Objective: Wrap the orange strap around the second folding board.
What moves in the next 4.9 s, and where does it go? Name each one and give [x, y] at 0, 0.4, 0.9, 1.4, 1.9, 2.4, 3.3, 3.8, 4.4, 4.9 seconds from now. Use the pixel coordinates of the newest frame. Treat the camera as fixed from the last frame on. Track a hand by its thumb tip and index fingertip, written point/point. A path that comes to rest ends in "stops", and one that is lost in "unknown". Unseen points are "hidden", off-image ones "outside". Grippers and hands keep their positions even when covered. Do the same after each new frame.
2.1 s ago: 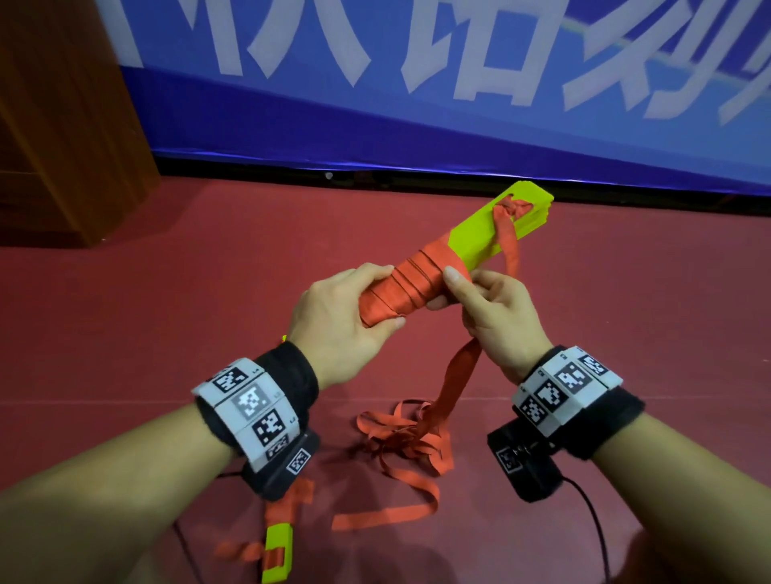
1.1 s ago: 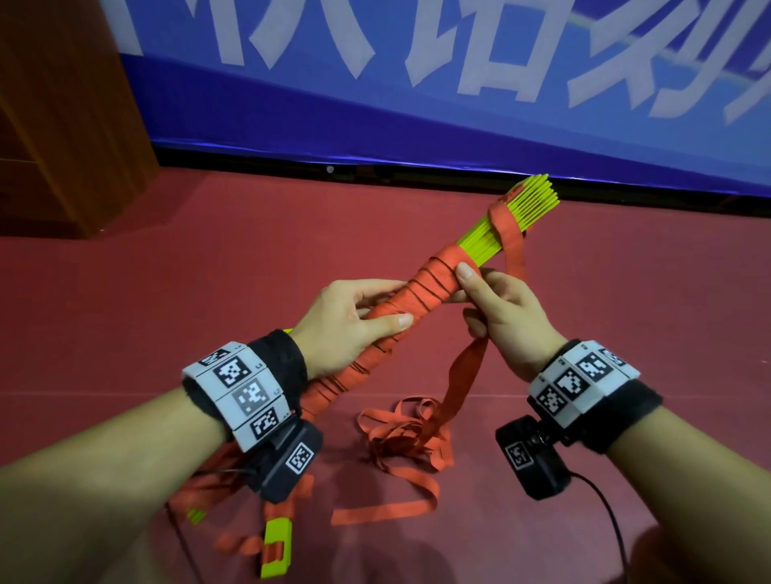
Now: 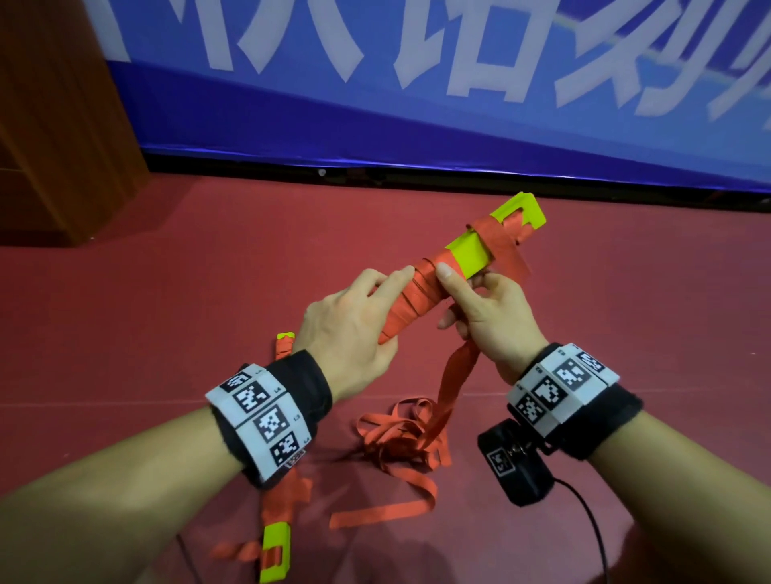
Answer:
yellow-green folding board wrapped in orange: [410, 301] [401, 291] [394, 301] [395, 308] [396, 314] [407, 308] [398, 303] [396, 305] [399, 300] [393, 294]
long orange strap: [454, 376] [466, 372] [462, 370] [453, 373] [448, 372] [470, 373] [458, 374] [453, 379] stops
left hand: [390, 335]/[402, 271] [392, 328]/[392, 258] [401, 333]/[402, 270] [405, 331]/[419, 270] [425, 352]/[405, 273] [407, 336]/[416, 274] [396, 321]/[400, 266] [404, 313]/[408, 265] [386, 332]/[403, 272] [387, 332]/[398, 265]
right hand: [441, 263]/[453, 285] [438, 278]/[445, 293] [440, 274]/[447, 298] [442, 264]/[435, 275] [431, 260]/[437, 282] [451, 265]/[452, 281] stops

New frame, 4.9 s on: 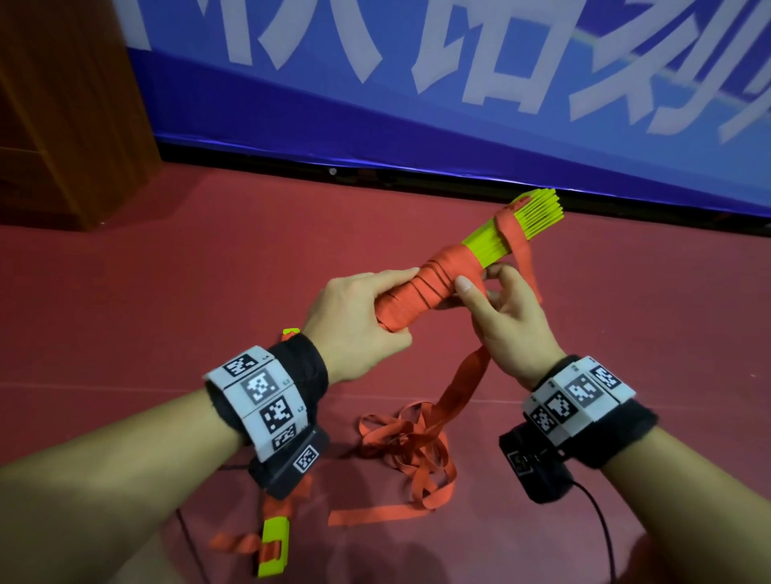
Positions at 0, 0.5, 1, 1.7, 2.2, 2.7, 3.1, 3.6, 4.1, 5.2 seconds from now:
yellow-green folding board wrapped in orange: [413, 295] [414, 301] [416, 320] [419, 304] [413, 295] [412, 295] [413, 306] [410, 307] [412, 299] [413, 314]
long orange strap: [464, 382] [467, 378] [461, 386] [460, 386] [469, 387] [473, 387] [475, 392] [460, 390] [471, 391] [472, 395]
left hand: [406, 332]/[419, 268] [400, 335]/[427, 284] [404, 340]/[438, 309] [409, 340]/[417, 276] [413, 329]/[411, 260] [416, 329]/[413, 263] [407, 331]/[419, 279] [432, 357]/[410, 269] [408, 331]/[415, 265] [413, 334]/[434, 284]
right hand: [459, 277]/[473, 281] [462, 280]/[470, 281] [462, 279]/[476, 310] [458, 264]/[447, 304] [455, 282]/[455, 287] [469, 275]/[476, 292] [465, 271]/[466, 288] [453, 262]/[457, 283] [456, 280]/[463, 284] [465, 266]/[470, 271]

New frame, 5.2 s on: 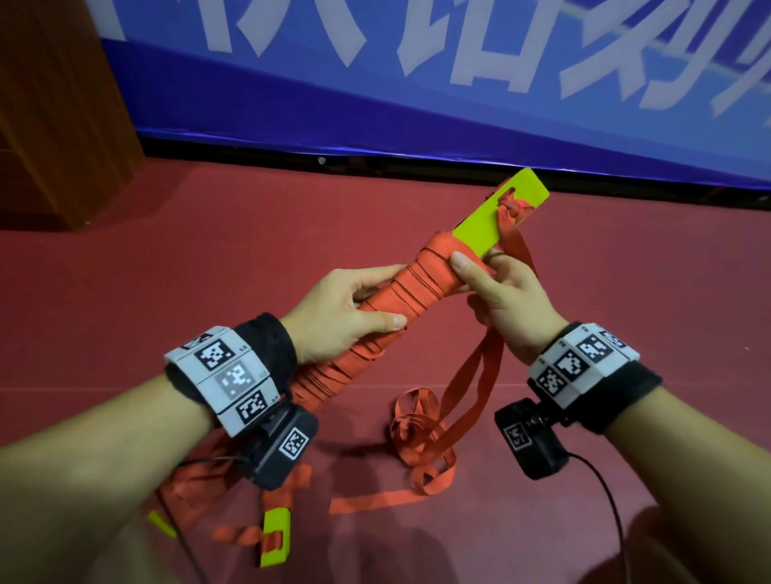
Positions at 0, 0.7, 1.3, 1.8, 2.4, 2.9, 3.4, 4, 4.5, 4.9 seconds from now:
yellow-green folding board wrapped in orange: [400, 300] [416, 290] [400, 279] [395, 288] [402, 302] [410, 312] [419, 302] [409, 286] [406, 297] [409, 309]
long orange strap: [463, 379] [451, 370] [469, 372] [470, 371] [463, 375] [462, 376] [474, 379] [480, 372] [483, 377] [478, 380]
left hand: [401, 321]/[420, 268] [407, 333]/[407, 275] [391, 312]/[398, 273] [388, 314]/[397, 276] [398, 319]/[422, 285] [408, 318]/[404, 277] [416, 334]/[415, 282] [406, 320]/[405, 283] [408, 324]/[410, 291] [411, 325]/[422, 299]
right hand: [451, 248]/[457, 254] [455, 242]/[464, 275] [455, 253]/[454, 265] [453, 254]/[456, 263] [459, 254]/[469, 266] [450, 247]/[475, 278] [470, 243]/[472, 274] [462, 255]/[468, 265] [466, 256]/[471, 276] [468, 255]/[478, 273]

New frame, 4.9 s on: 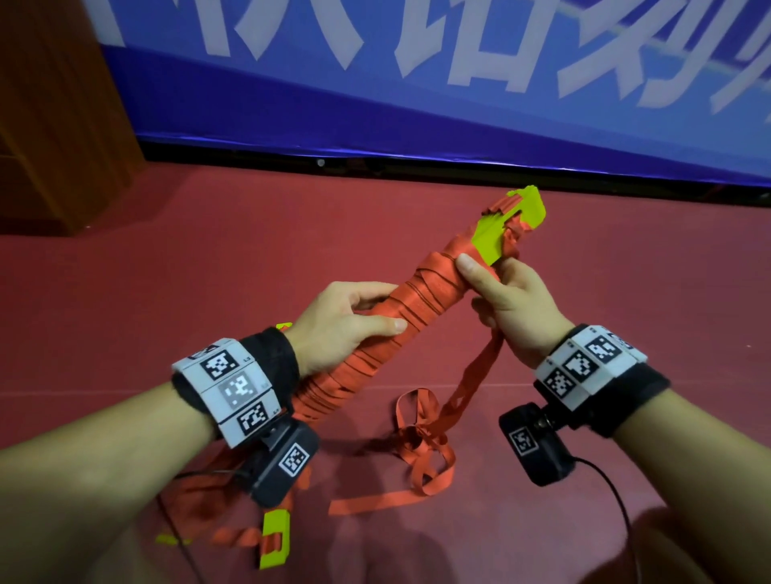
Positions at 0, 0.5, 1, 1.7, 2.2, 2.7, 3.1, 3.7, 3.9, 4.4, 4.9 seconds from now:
yellow-green folding board wrapped in orange: [404, 309] [407, 302] [417, 298] [396, 293] [396, 306] [409, 304] [410, 295] [400, 287] [399, 288] [395, 293] [412, 294]
long orange strap: [472, 379] [466, 361] [475, 372] [463, 368] [453, 377] [456, 372] [462, 366] [467, 369] [468, 368] [454, 368] [458, 369]
left hand: [405, 326]/[416, 300] [425, 337]/[408, 283] [398, 338]/[410, 275] [400, 332]/[397, 275] [399, 337]/[404, 291] [407, 355]/[410, 272] [386, 341]/[406, 267] [394, 333]/[401, 251] [389, 335]/[400, 257] [382, 331]/[401, 259] [399, 349]/[404, 279]
right hand: [461, 255]/[471, 273] [450, 241]/[460, 264] [451, 251]/[467, 286] [453, 258]/[444, 274] [446, 240]/[421, 288] [461, 239]/[451, 282] [463, 235]/[454, 270] [460, 243]/[458, 252] [460, 243]/[460, 253] [461, 246]/[450, 273] [472, 244]/[460, 267]

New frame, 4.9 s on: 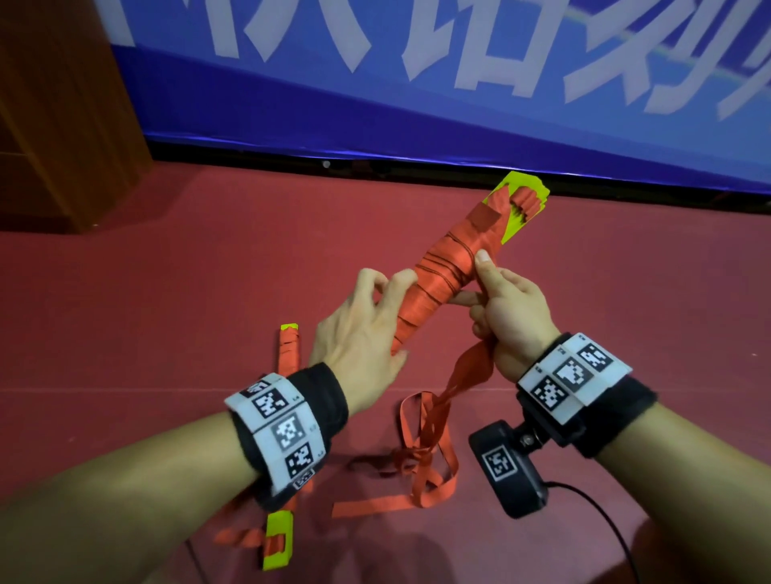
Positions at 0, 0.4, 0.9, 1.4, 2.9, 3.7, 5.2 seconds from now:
yellow-green folding board wrapped in orange: [422, 297] [422, 284] [415, 291] [411, 298] [429, 289] [420, 277] [434, 286]
left hand: [408, 352]/[415, 282] [402, 330]/[407, 285] [410, 328]/[409, 283] [406, 327]/[408, 282] [405, 332]/[420, 280] [414, 323]/[410, 271] [394, 336]/[426, 265]
right hand: [483, 248]/[470, 272] [484, 242]/[474, 264] [479, 248]/[479, 259] [478, 243]/[464, 271] [485, 225]/[478, 270] [473, 249]/[484, 253] [475, 237]/[477, 281]

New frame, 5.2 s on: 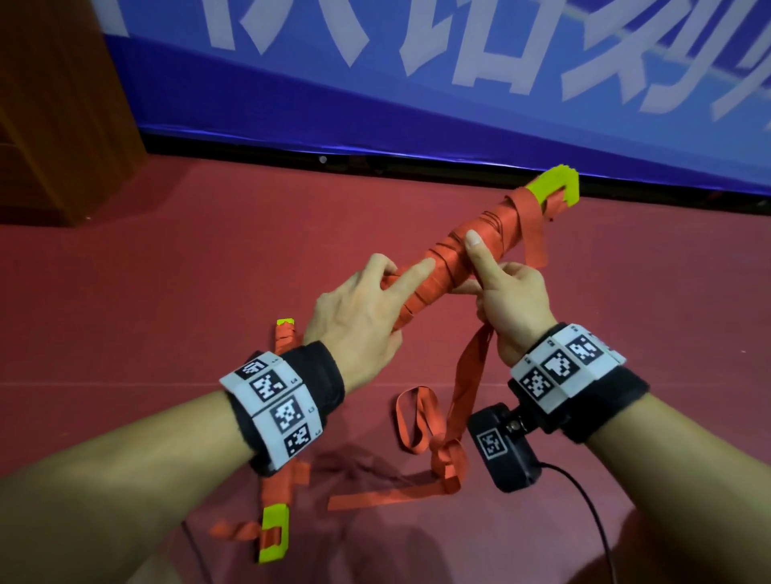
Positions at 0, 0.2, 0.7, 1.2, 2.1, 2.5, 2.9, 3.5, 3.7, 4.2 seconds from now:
yellow-green folding board wrapped in orange: [431, 279] [429, 279] [416, 276] [411, 281] [422, 278] [423, 268] [412, 271] [407, 281] [406, 283] [422, 274]
long orange strap: [469, 371] [473, 368] [476, 363] [482, 355] [456, 362] [473, 355] [479, 351] [480, 349] [474, 352] [462, 355]
left hand: [392, 329]/[424, 259] [400, 325]/[418, 252] [406, 328]/[409, 253] [406, 326]/[409, 251] [417, 334]/[406, 264] [416, 312]/[409, 268] [413, 305]/[401, 260] [409, 305]/[413, 266] [405, 303]/[414, 273] [410, 325]/[414, 253]
right hand: [473, 231]/[475, 275] [470, 239]/[470, 269] [466, 249]/[473, 257] [462, 239]/[462, 258] [462, 217]/[468, 251] [469, 222]/[473, 247] [456, 243]/[474, 244] [461, 240]/[462, 239] [462, 246]/[461, 250] [461, 228]/[467, 261]

